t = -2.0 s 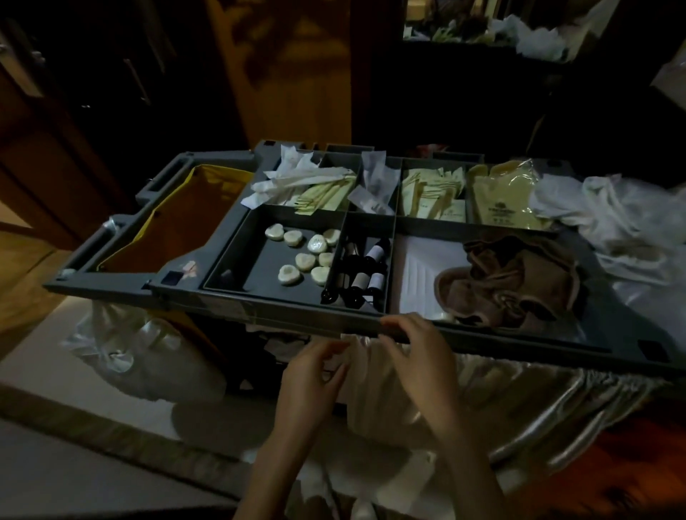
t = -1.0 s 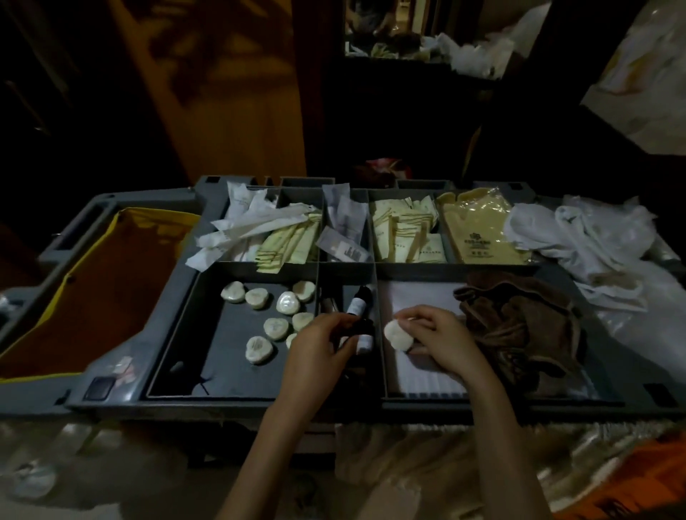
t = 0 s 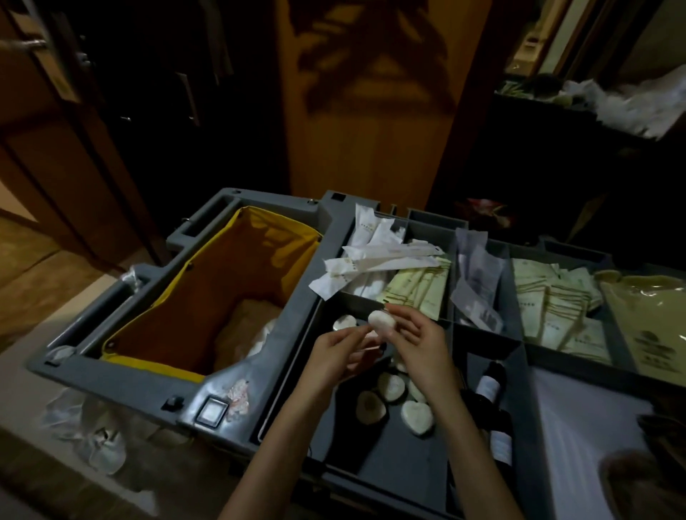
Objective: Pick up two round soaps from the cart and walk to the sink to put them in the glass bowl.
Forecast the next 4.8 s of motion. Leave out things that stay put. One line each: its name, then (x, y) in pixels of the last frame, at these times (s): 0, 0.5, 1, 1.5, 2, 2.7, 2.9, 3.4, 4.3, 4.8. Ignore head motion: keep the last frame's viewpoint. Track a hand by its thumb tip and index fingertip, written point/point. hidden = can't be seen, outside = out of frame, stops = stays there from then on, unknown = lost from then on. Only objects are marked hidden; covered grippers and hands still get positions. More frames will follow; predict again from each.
small round white soap: (382, 321) (358, 309) (348, 306) (349, 306) (348, 306) (329, 357) (339, 374) (582, 380) hidden hidden
small round white soap: (371, 339) (371, 339) (371, 339) (366, 345) (368, 339) (364, 345) (375, 353) (632, 406) hidden hidden
left hand: (367, 329)/(378, 331) (357, 310)/(366, 308) (352, 304)/(355, 300) (353, 304)/(355, 300) (350, 305)/(354, 301) (335, 355)/(333, 349) (341, 374)/(338, 365) (595, 387)/(586, 379) unknown
right hand: (381, 324)/(384, 305) (395, 317)/(388, 297) (367, 349)/(364, 324) (366, 349)/(370, 329) (364, 344)/(368, 336) (360, 343)/(351, 337) (374, 352)/(363, 344) (627, 407)/(627, 396) unknown

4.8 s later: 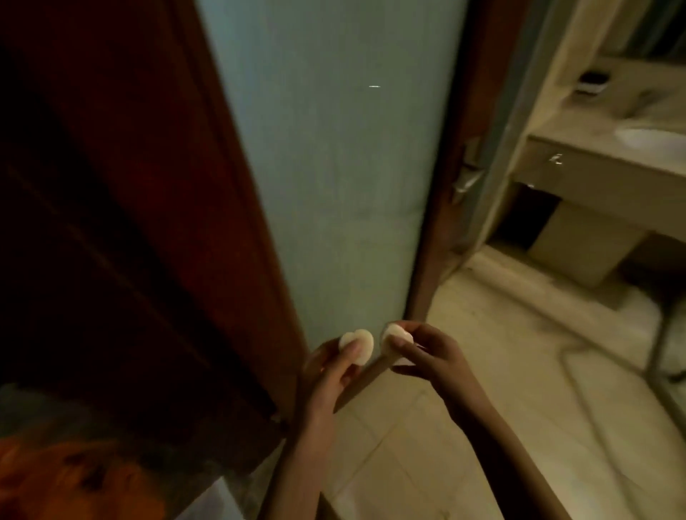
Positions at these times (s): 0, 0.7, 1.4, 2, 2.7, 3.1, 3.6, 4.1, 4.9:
small round white soap: (357, 345) (587, 274) outside outside (673, 104) (675, 102) (668, 113) (658, 117) (656, 117)
small round white soap: (396, 341) (653, 289) outside outside outside outside outside (661, 111) (659, 111)
left hand: (363, 346)/(367, 348) (601, 269)/(590, 266) outside outside (683, 96)/(678, 97) (681, 96)/(676, 98) (673, 107)/(668, 111) (665, 111)/(651, 117) (665, 103)/(644, 121)
right hand: (392, 339)/(387, 330) (657, 279)/(650, 277) outside outside outside outside outside (662, 108)/(665, 105) (672, 108)/(677, 100)

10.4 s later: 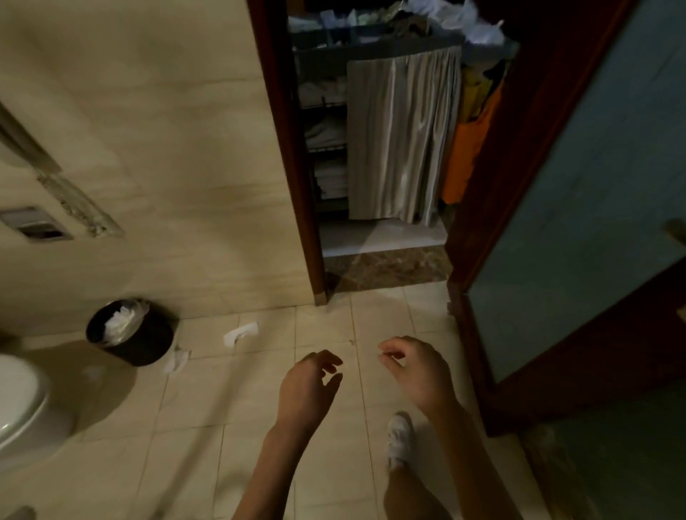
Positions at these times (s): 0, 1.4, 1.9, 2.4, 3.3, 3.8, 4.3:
left hand: (341, 372)/(343, 360) (367, 127)/(367, 123) (364, 86)/(364, 82) (356, 63)/(355, 59) (300, 50)/(295, 49) stops
right hand: (379, 353)/(378, 342) (381, 120)/(383, 121) (372, 74)/(369, 74) (361, 60)/(358, 56) (307, 36)/(304, 37) (304, 42)/(301, 42) (307, 47)/(303, 46)

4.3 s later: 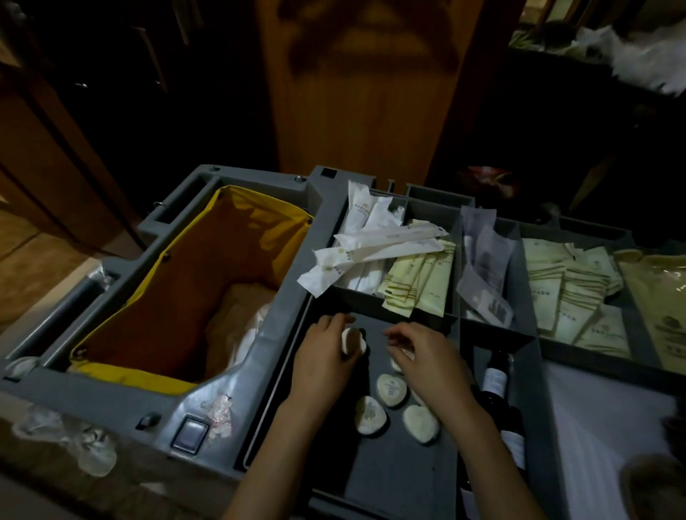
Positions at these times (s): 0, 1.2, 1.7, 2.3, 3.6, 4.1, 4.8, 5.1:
small round white soap: (353, 342) (386, 335) (361, 327) (363, 329) (373, 324) (388, 335) outside hidden
small round white soap: (400, 360) (400, 360) (404, 356) (398, 356) (399, 325) (414, 340) outside hidden
left hand: (362, 347)/(353, 316) (388, 344)/(390, 336) (369, 335)/(366, 326) (369, 336)/(367, 328) (377, 336)/(376, 321) (394, 349)/(394, 332) outside unknown
right hand: (387, 343)/(381, 329) (390, 355)/(388, 318) (393, 353)/(400, 324) (382, 361)/(395, 344) (389, 345)/(392, 299) (425, 326)/(416, 321) unknown

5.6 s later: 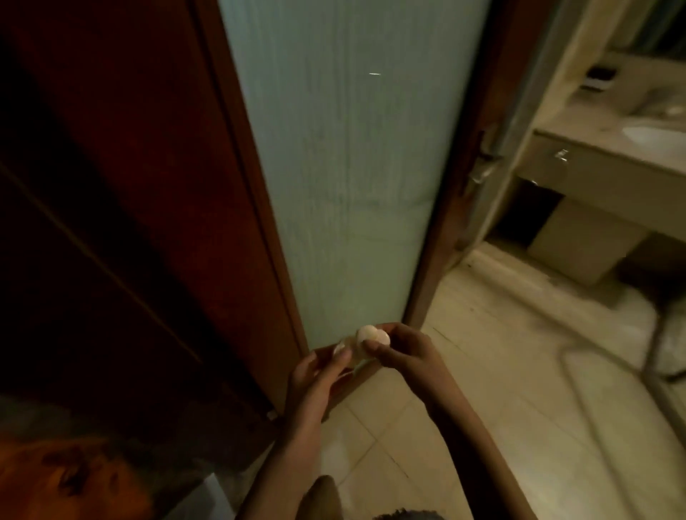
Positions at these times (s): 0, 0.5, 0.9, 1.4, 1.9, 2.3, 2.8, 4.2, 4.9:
small round white soap: (346, 350) (350, 332) (385, 349) (475, 365) (524, 259) (526, 232) (589, 187) (675, 101) outside
small round white soap: (372, 341) (384, 337) (412, 375) (510, 388) (556, 274) (551, 243) (613, 197) outside outside
left hand: (347, 351)/(346, 350) (350, 335)/(353, 329) (384, 351)/(387, 347) (475, 367)/(471, 355) (530, 256)/(526, 258) (531, 229)/(529, 232) (589, 188)/(589, 186) (677, 98)/(672, 101) outside
right hand: (366, 343)/(364, 336) (379, 337)/(381, 328) (406, 373)/(409, 358) (504, 383)/(503, 370) (552, 269)/(554, 264) (547, 236)/(549, 237) (608, 194)/(610, 191) (683, 109)/(684, 108) outside

